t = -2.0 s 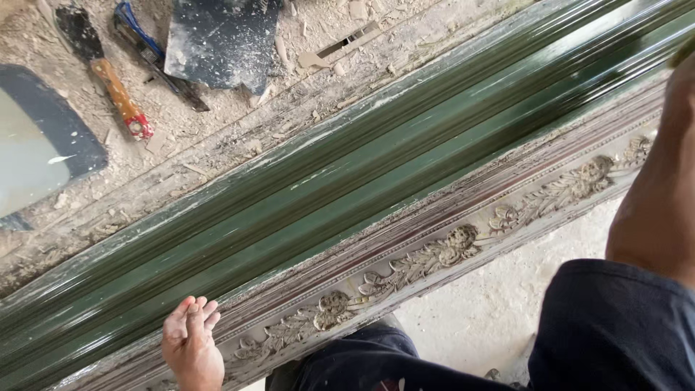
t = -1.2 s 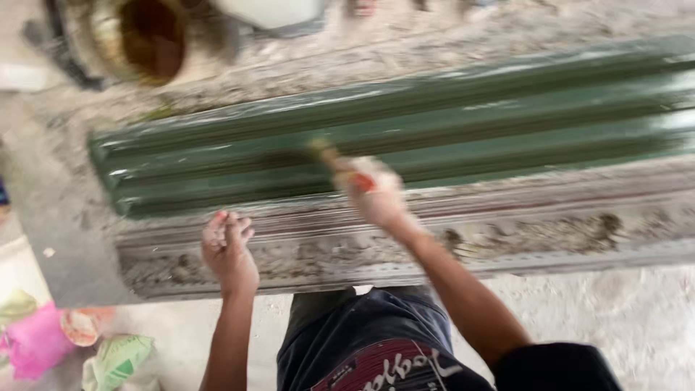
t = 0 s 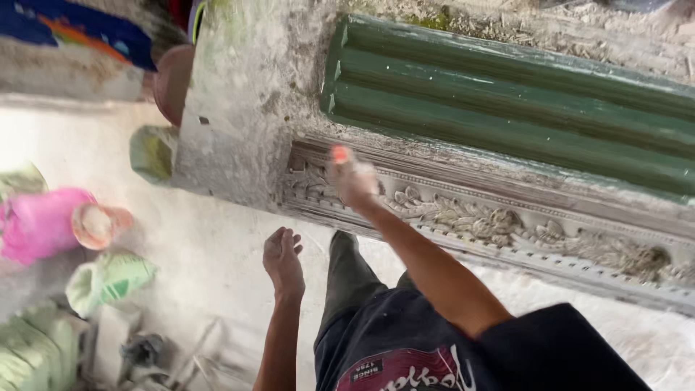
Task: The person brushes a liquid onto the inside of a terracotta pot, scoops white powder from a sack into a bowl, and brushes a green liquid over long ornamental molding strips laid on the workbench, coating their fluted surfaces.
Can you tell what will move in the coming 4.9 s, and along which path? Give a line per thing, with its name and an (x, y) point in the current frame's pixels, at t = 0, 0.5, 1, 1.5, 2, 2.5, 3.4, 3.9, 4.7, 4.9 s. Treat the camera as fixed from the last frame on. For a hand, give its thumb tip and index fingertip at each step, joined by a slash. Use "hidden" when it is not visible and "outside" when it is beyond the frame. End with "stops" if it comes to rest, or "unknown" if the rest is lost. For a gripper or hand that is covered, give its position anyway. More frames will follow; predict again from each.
paintbrush with red-tipped wooden handle: (342, 171) (440, 209) outside (541, 267) (280, 193) (513, 266) outside outside outside outside
left hand: (286, 234)/(285, 229) (254, 203)/(251, 197) (402, 215)/(397, 211) (367, 234)/(359, 225) (251, 291)/(246, 282) (330, 243)/(325, 235) (667, 251)/(651, 240) outside outside outside
right hand: (328, 156)/(334, 150) (438, 204)/(441, 206) outside (530, 264)/(530, 264) (277, 203)/(275, 189) (505, 265)/(515, 263) outside outside outside outside

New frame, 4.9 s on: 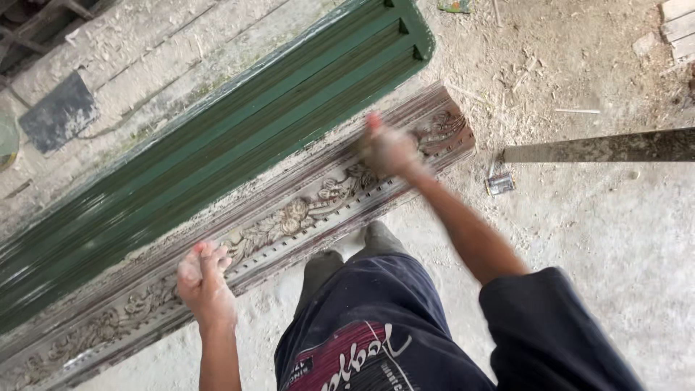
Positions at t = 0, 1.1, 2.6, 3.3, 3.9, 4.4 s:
paintbrush with red-tipped wooden handle: (372, 141) (133, 284) (468, 130) (442, 110) (338, 163) (402, 129)
left hand: (208, 252)/(208, 247) (103, 356)/(105, 350) (200, 298)/(200, 293) (225, 262)/(226, 256) (229, 256)/(229, 250) (215, 275)/(217, 267)
right hand: (369, 139)/(377, 148) (131, 289)/(150, 284) (481, 120)/(459, 133) (419, 123)/(423, 121) (348, 160)/(358, 165) (396, 123)/(400, 118)

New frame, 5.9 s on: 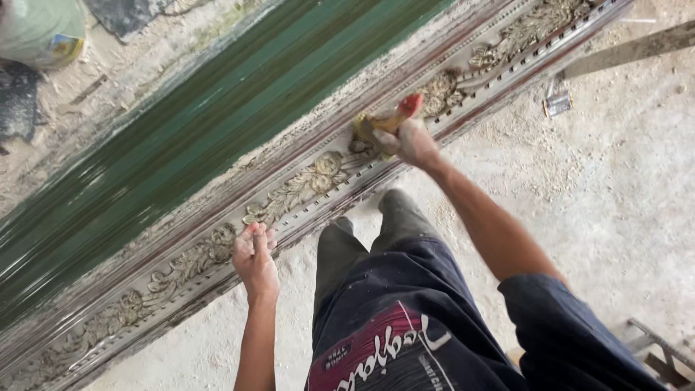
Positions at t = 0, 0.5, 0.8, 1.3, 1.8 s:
paintbrush with red-tipped wooden handle: (383, 126) (294, 169) (439, 62) (436, 68) (349, 138)
left hand: (258, 231)/(258, 225) (254, 256)/(254, 250) (249, 250)/(247, 245) (261, 241)/(257, 236) (278, 239)/(275, 233)
right hand: (394, 113)/(400, 112) (309, 159)/(318, 157) (414, 69)/(426, 63) (431, 63)/(437, 69) (350, 130)/(349, 133)

